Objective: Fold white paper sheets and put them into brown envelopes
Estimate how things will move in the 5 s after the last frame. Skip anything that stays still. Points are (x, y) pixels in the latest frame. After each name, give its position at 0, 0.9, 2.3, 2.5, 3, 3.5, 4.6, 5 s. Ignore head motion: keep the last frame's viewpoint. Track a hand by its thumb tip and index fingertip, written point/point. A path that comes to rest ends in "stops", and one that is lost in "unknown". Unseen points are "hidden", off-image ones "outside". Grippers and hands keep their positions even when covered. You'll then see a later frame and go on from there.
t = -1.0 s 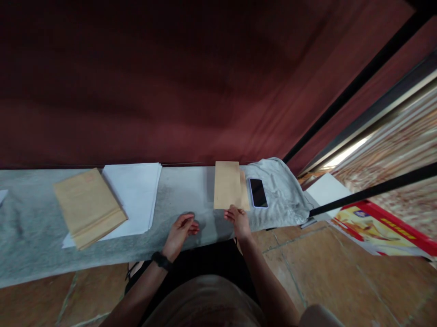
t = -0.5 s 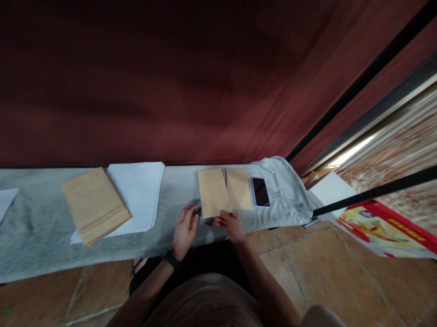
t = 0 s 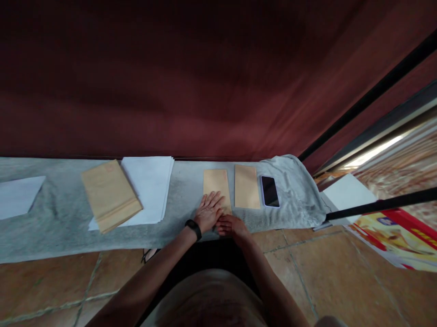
left hand: (222, 210)/(225, 199) (231, 196)/(229, 183) (226, 212)/(232, 202) (224, 213)/(232, 204) (222, 222)/(230, 211) (219, 236)/(221, 220) (211, 238)/(213, 218) (212, 236)/(214, 217)

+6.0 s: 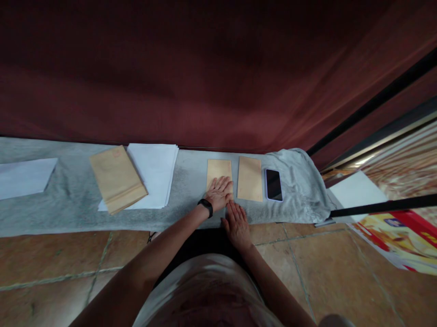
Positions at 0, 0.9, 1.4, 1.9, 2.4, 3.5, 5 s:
brown envelope: (220, 182) (219, 182) (220, 171) (212, 187) stops
left hand: (230, 195)/(233, 183) (225, 205)/(233, 194) (224, 190)/(228, 187) (204, 204)/(201, 211) (205, 206)/(202, 209) (203, 205)/(202, 211) (204, 209)/(200, 213)
right hand: (224, 220)/(227, 205) (233, 212)/(230, 200) (238, 203)/(238, 193) (211, 218)/(208, 205) (212, 197)/(216, 184) (211, 211)/(213, 197) (211, 227)/(210, 211)

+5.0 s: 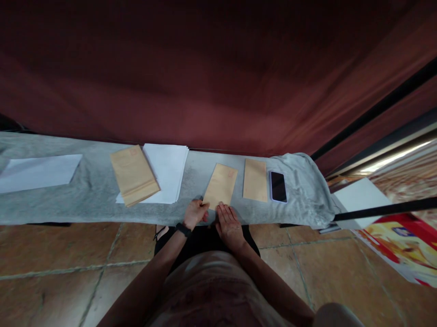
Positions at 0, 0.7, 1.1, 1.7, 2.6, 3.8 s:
brown envelope: (221, 187) (221, 187) (222, 187) (222, 185) (231, 177) (231, 177)
left hand: (211, 206)/(208, 210) (208, 202)/(205, 209) (213, 204)/(200, 203) (209, 198)/(208, 206) (223, 199)/(229, 193) (222, 189)/(222, 188)
right hand: (218, 224)/(217, 208) (222, 224)/(222, 208) (223, 226)/(222, 208) (218, 220)/(222, 204) (234, 206)/(229, 199) (231, 208)/(230, 197)

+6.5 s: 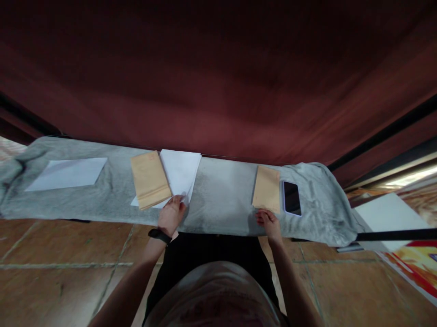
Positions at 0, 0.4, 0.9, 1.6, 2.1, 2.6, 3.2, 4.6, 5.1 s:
white paper sheet: (177, 177) (177, 178) (177, 177) (206, 196) (221, 195) (221, 191) stops
left hand: (182, 204)/(182, 200) (179, 203)/(180, 204) (175, 198)/(176, 200) (224, 223)/(227, 222) (221, 217)/(219, 204) (219, 211)/(218, 198) (223, 209)/(227, 196) (222, 190)/(224, 178) (220, 182)/(223, 172)
right hand: (260, 212)/(259, 213) (260, 213)/(259, 213) (260, 213)/(258, 212) (227, 208)/(224, 211) (239, 206)/(237, 207) (240, 200)/(238, 198) (223, 203)/(222, 192) (222, 180)/(222, 174) (224, 175)/(225, 168)

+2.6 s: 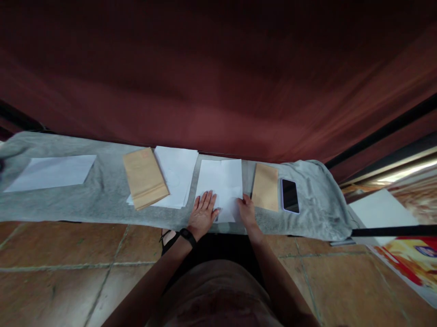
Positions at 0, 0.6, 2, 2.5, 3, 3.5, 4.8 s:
left hand: (218, 210)/(216, 197) (222, 207)/(225, 194) (220, 188)/(222, 176) (218, 180)/(221, 170) (215, 173)/(212, 164) (215, 190)/(213, 179) (207, 212)/(207, 197)
right hand: (238, 198)/(236, 197) (222, 201)/(220, 191) (220, 178)/(220, 171) (222, 173)/(223, 165) (224, 173)/(229, 165) (224, 173)/(229, 165) (227, 211)/(231, 197)

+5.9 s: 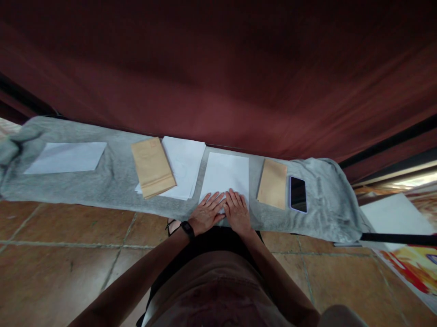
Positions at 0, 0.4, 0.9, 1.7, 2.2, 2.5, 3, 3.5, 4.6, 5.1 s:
left hand: (223, 216)/(227, 202) (217, 213)/(219, 196) (228, 204)/(228, 191) (220, 193)/(218, 180) (215, 207)/(213, 192) (210, 215)/(213, 201) (205, 213)/(215, 203) (206, 215)/(218, 204) (206, 204)/(209, 201) (204, 188)/(198, 175)
right hand: (226, 206)/(225, 194) (232, 206)/(235, 194) (234, 207)/(237, 194) (234, 207)/(237, 194) (234, 207)/(238, 195) (237, 206)/(241, 195) (238, 208)/(241, 196) (221, 218)/(220, 205) (252, 210)/(250, 198) (244, 195)/(243, 193)

